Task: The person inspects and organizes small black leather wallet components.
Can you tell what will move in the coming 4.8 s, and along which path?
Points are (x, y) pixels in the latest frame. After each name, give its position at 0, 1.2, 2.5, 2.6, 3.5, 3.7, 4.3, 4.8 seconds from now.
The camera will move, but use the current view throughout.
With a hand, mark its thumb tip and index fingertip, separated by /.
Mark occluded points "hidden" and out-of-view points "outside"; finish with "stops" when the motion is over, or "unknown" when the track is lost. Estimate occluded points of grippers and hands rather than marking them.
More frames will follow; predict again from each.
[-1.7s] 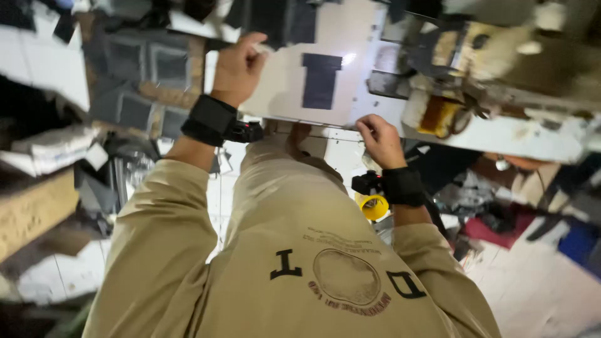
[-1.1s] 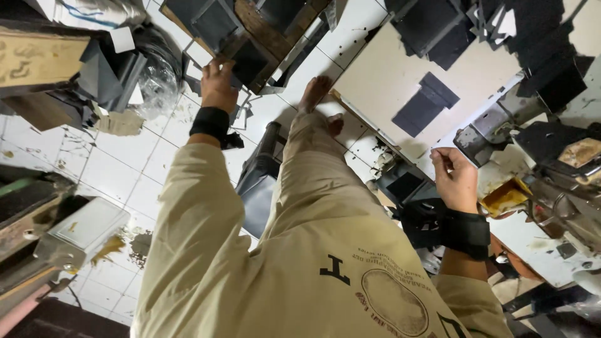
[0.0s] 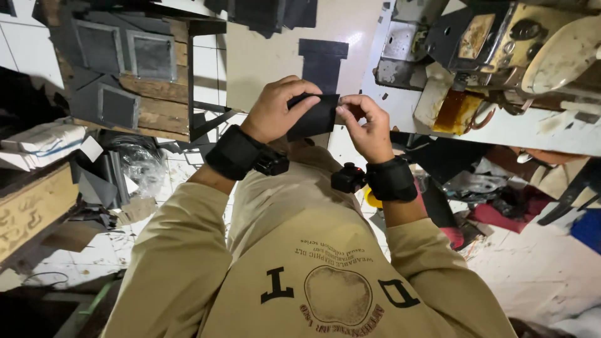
black rectangular leather pocket panel: (315, 115) (327, 92) (325, 93) stops
left hand: (316, 101)/(317, 92) (311, 76)/(304, 81) (310, 70)/(304, 77) (310, 71)/(304, 77) (309, 71)/(301, 80) stops
right hand: (339, 109)/(342, 102) (353, 82)/(360, 78) (350, 78)/(351, 68) stops

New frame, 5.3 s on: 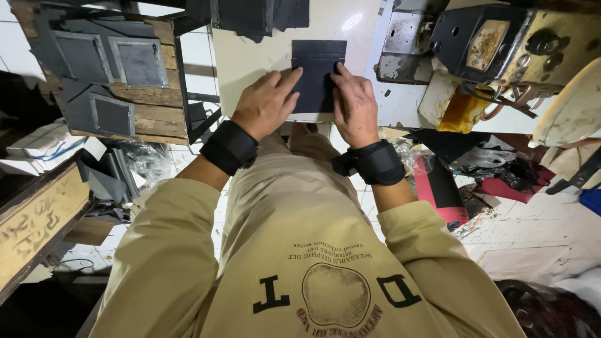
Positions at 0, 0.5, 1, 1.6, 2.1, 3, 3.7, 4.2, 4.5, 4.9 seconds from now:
left hand: (296, 96)/(298, 69) (297, 98)/(298, 64) (298, 100)/(297, 63) (296, 97)/(297, 64) (296, 95)/(300, 63) (301, 101)/(296, 63) (294, 95)/(267, 42) (299, 66)/(267, 26) (296, 57)/(282, 26) (294, 54)/(286, 45)
right hand: (338, 94)/(333, 77) (336, 95)/(331, 76) (339, 95)/(333, 77) (339, 95)/(332, 78) (339, 95)/(334, 79) (326, 102)/(333, 70) (331, 102)/(349, 73) (330, 102)/(338, 81) stops

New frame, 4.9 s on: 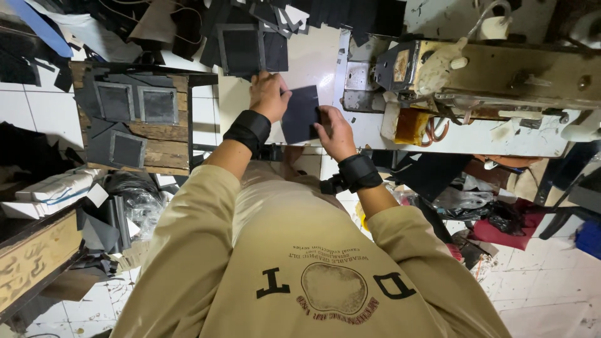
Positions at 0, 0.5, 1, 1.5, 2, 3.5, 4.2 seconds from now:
black T-shaped leather card-slot piece: (300, 95) (300, 95) (319, 92) (362, 98) (331, 94) (130, 197) (123, 200)
black rectangular leather pocket panel: (300, 120) (303, 123) (315, 131) (352, 132) (325, 132) (177, 225) (174, 225)
left hand: (289, 94)/(282, 87) (277, 101)/(270, 85) (290, 113)/(291, 108) (334, 110)/(335, 104) (301, 114)/(302, 106) (118, 252)/(108, 250) (118, 257)/(109, 257)
right hand: (316, 124)/(321, 108) (320, 109)/(321, 95) (343, 108)/(346, 101) (379, 116)/(378, 110) (356, 111)/(356, 105) (181, 190)/(168, 191) (159, 200)/(151, 199)

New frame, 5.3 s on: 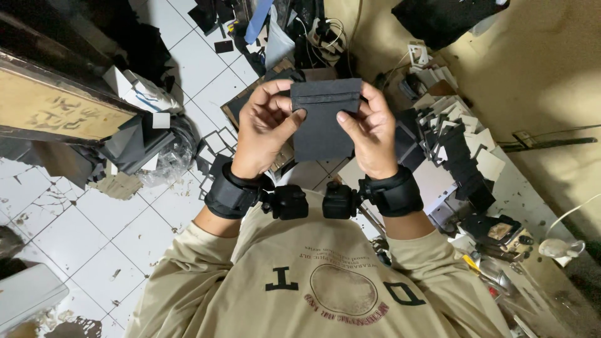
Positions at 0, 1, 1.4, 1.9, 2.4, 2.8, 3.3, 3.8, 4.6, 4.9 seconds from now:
black T-shaped leather card-slot piece: (325, 91) (314, 73) (297, 135) (250, 172) (203, 180) (218, 161) hidden hidden hidden hidden
black rectangular leather pocket panel: (324, 131) (313, 111) (297, 135) (251, 174) (203, 182) (219, 162) hidden hidden hidden hidden
left hand: (300, 114)/(293, 86) (304, 140)/(295, 98) (249, 119)/(242, 90) (218, 173)/(205, 150) (190, 191)/(172, 186) (190, 179)/(175, 177) (231, 117)/(226, 104) (362, 123)/(366, 107) (426, 108)/(430, 96) (440, 109)/(445, 84)
right hand: (341, 114)/(350, 85) (321, 135)/(347, 86) (323, 143)/(337, 103) (275, 161)/(254, 152) (290, 164)/(284, 140) (316, 158)/(317, 140) (370, 160)/(368, 165) (397, 174)/(397, 173) (407, 184)/(407, 184) (412, 188)/(412, 187)

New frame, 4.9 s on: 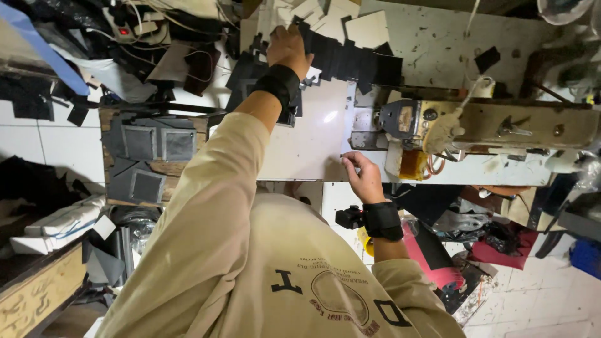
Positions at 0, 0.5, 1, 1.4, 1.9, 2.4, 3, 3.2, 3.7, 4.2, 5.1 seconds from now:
black T-shaped leather card-slot piece: hidden (302, 35) (303, 132) (312, 140) (312, 140) (312, 140) (312, 140) (312, 140) (312, 140) (312, 140) (308, 148)
black rectangular leather pocket panel: (146, 186) (146, 186) (146, 186) (146, 186) (146, 186) (146, 186) (171, 186) (170, 192) (304, 159) (335, 165) (360, 172)
left hand: (312, 54)/(293, 28) (297, 44)/(282, 19) (298, 124)/(302, 110) (217, 149)/(209, 140) (168, 218)/(145, 212) (160, 199)/(127, 199) (171, 193)/(149, 190) (170, 198)/(152, 190) (293, 166)/(287, 144) (323, 156)/(319, 148) (304, 136)/(312, 122)
right hand: (345, 160)/(345, 157) (356, 165)/(356, 161) (342, 165)/(343, 162) (324, 171)/(324, 167) (318, 172)/(319, 159) (322, 171)/(321, 157) (330, 174)/(331, 158) (330, 176)/(329, 159) (322, 190)/(328, 183) (344, 185)/(346, 184) (371, 179)/(373, 176)

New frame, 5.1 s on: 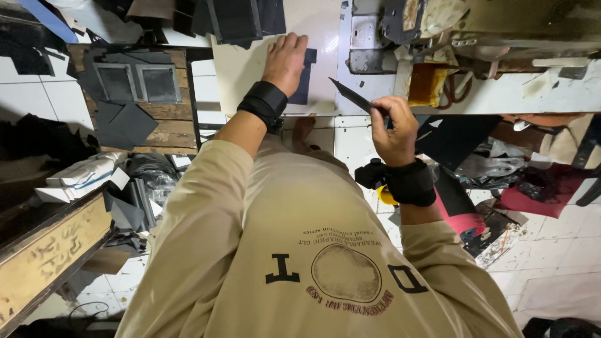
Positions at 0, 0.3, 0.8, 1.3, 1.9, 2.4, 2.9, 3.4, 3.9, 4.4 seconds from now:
black T-shaped leather card-slot piece: (303, 77) (305, 79) (307, 62) stops
black rectangular leather pocket panel: (357, 99) (345, 100) (305, 95) (304, 79) (298, 77) (299, 77) (303, 76) (301, 74) (300, 74) (295, 75)
left hand: (297, 61)/(305, 41) (305, 65)/(303, 37) (292, 95)/(288, 96) (290, 80)/(288, 85) (290, 76)/(286, 84) stops
right hand: (373, 108)/(375, 103) (366, 108)/(369, 104) (331, 94)/(334, 93) (330, 82)/(335, 80) (329, 80)/(332, 79) (329, 79)/(331, 78) (329, 79)/(330, 75) (328, 77)/(326, 70) stops

